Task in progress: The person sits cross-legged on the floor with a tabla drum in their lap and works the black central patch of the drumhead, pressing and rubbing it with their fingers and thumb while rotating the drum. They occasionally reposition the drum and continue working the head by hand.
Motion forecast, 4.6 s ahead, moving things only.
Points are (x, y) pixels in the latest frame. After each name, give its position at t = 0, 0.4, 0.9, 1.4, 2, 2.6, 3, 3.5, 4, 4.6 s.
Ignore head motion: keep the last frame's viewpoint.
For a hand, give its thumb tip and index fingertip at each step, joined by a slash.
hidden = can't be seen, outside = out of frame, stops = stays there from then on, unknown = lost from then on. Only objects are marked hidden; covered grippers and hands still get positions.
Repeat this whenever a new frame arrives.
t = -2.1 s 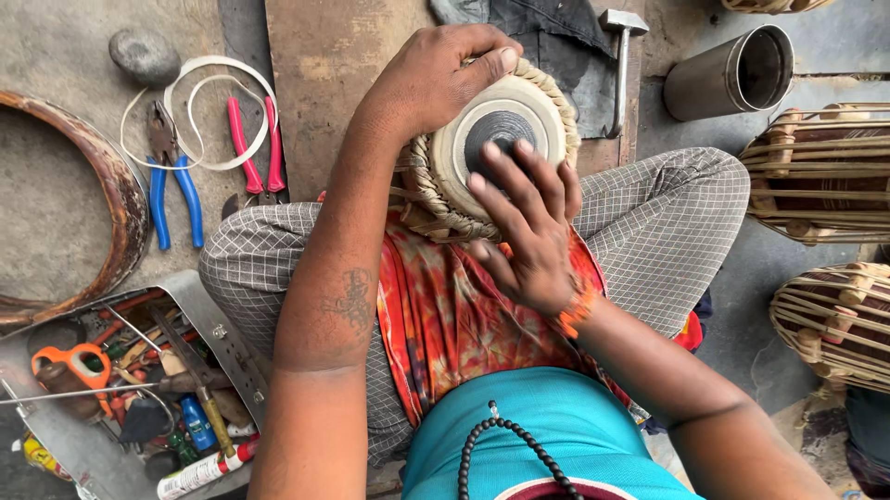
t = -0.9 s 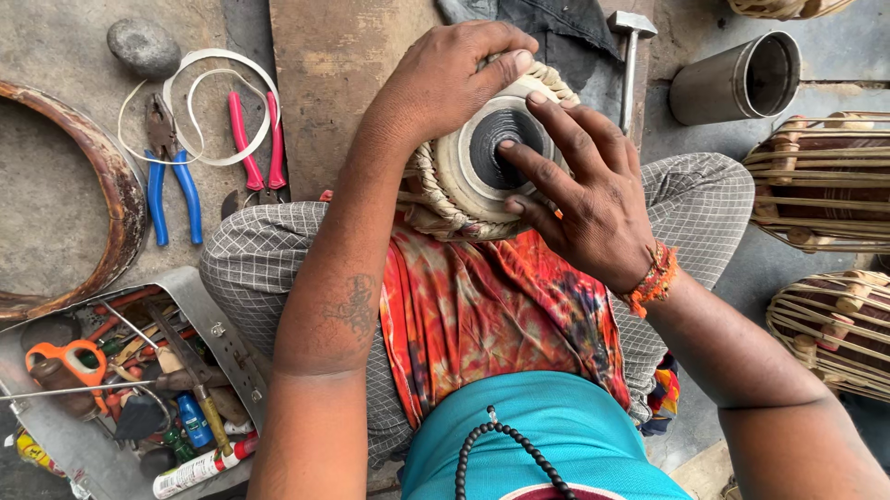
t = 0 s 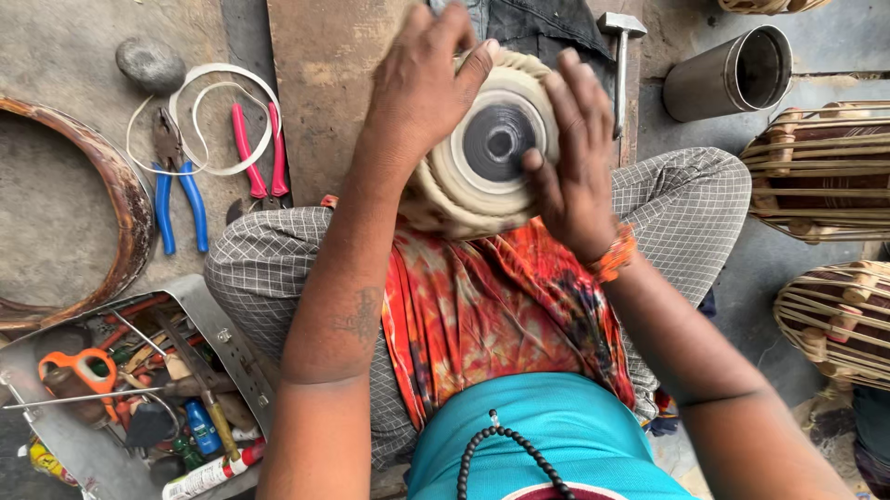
small tabla drum with braided rim: (485, 144) (491, 152) (492, 150) (495, 152) (496, 152) (497, 150) (499, 155) stops
left hand: (491, 52)/(472, 32) (509, 54)/(511, 40) (505, 54)/(504, 47) (497, 48)/(478, 34) (510, 59)/(510, 50) (482, 46)/(452, 50) (512, 60)/(509, 38) (505, 59)/(487, 64) (514, 55)/(499, 17) (518, 64)/(505, 67)
right hand: (519, 157)/(539, 86) (526, 190)/(526, 133) (518, 214)/(517, 151) unknown

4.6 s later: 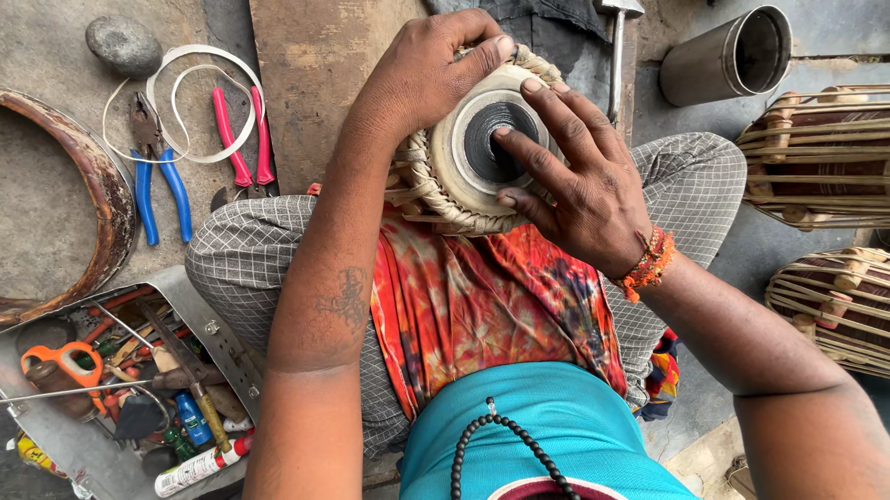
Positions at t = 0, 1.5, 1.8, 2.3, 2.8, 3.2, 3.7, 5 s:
left hand: (508, 42)/(495, 45) (483, 21)/outside (506, 41)/(514, 16) (506, 46)/(513, 32) (507, 47)/(515, 31) (505, 48)/(514, 31) (505, 47)/(512, 32) (515, 51)/(504, 43)
right hand: (504, 198)/(503, 134) (528, 178)/(533, 113) (524, 185)/(523, 122) (522, 203)/(518, 135) (503, 209)/(503, 141) (498, 217)/(503, 146) (497, 208)/(504, 137) (501, 220)/(506, 143)

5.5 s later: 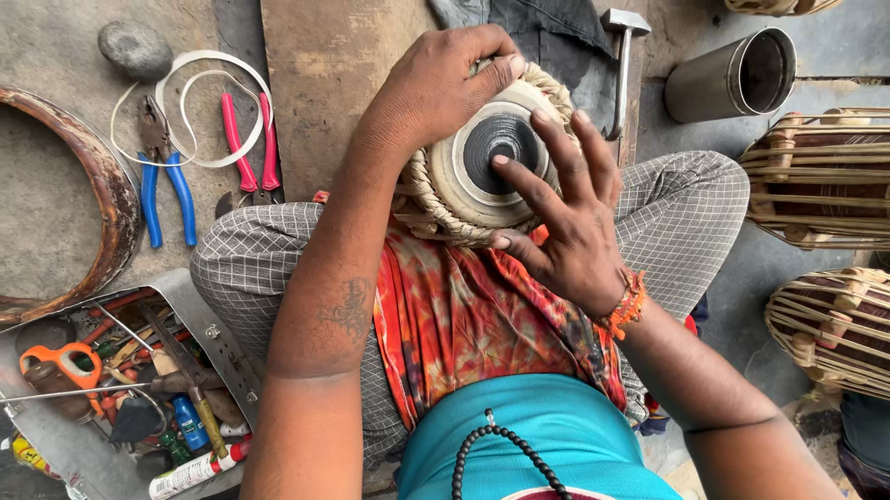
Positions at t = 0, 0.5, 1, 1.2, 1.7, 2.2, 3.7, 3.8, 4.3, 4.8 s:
left hand: (516, 65)/(505, 60) (500, 50)/(488, 18) (505, 52)/(509, 37) (501, 54)/(505, 39) (492, 54)/(456, 27) (512, 60)/(513, 41) (492, 44)/(463, 23) (510, 52)/(496, 16) (512, 58)/(512, 51) (509, 57)/(510, 52)
right hand: (488, 228)/(499, 155) (511, 221)/(517, 150) (495, 229)/(500, 156) (493, 218)/(500, 148) (548, 154)/(559, 89) (516, 230)/(524, 153) (539, 158)/(567, 84) (540, 162)/(565, 89) (498, 226)/(507, 153) (493, 223)/(505, 151)

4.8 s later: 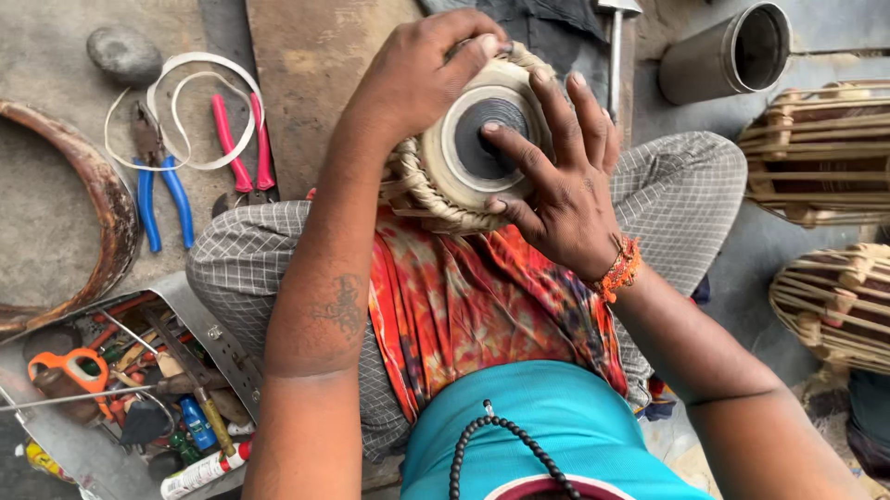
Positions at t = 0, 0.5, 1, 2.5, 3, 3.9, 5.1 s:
left hand: (492, 40)/(493, 36) (480, 21)/(438, 29) (498, 39)/(493, 31) (487, 41)/(477, 37) (492, 34)/outside (496, 49)/(490, 40) (487, 46)/(491, 30)
right hand: (483, 211)/(492, 137) (525, 155)/(531, 91) (487, 208)/(490, 142) (484, 205)/(485, 138) (533, 147)/(543, 81) (480, 229)/(486, 157) (486, 217)/(488, 143)

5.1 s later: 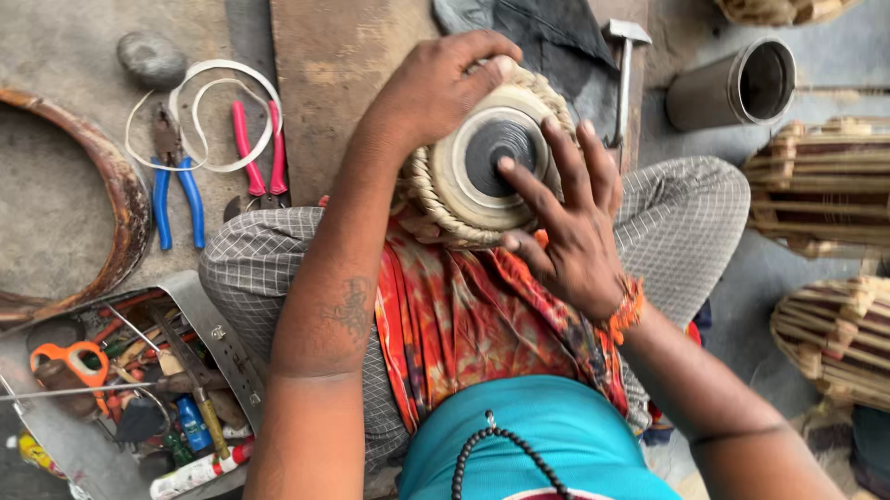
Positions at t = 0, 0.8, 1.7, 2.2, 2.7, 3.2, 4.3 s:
left hand: (505, 67)/(509, 52) (516, 72)/(510, 50) (504, 70)/(484, 60) (513, 78)/(514, 66) (512, 71)/(510, 62) (515, 72)/(507, 54) (502, 58)/(496, 39)
right hand: (496, 231)/(502, 160) (519, 205)/(520, 150) (499, 220)/(503, 153) (496, 236)/(498, 170) (484, 247)/(491, 177) (508, 213)/(514, 150) (528, 192)/(532, 132)

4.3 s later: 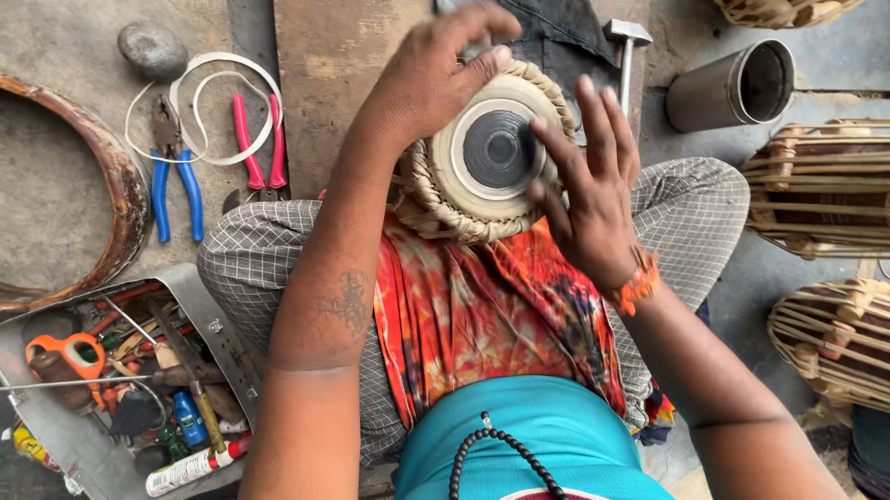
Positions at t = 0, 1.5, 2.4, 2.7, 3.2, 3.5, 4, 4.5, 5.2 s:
small tabla drum with braided rim: (488, 151) (489, 154) (480, 154) (471, 160) (463, 135) (461, 130) (459, 126) (470, 141) (466, 137)
left hand: (504, 49)/(498, 29) (502, 52)/(506, 44) (466, 23)/(482, 30) (474, 58)/(465, 52) (570, 186)/(583, 106) (545, 198)/(568, 114) (497, 118)/(478, 51) (572, 137)/(547, 23) (461, 42)/(453, 19)
right hand: (528, 185)/(534, 124) (488, 219)/(499, 151) outside/(654, 4) (728, 95)/(736, 89) (757, 83)/(785, 93) (742, 198)/(742, 212) (641, 286)/(650, 284) (634, 286)/(632, 271) (632, 294)/(629, 291)

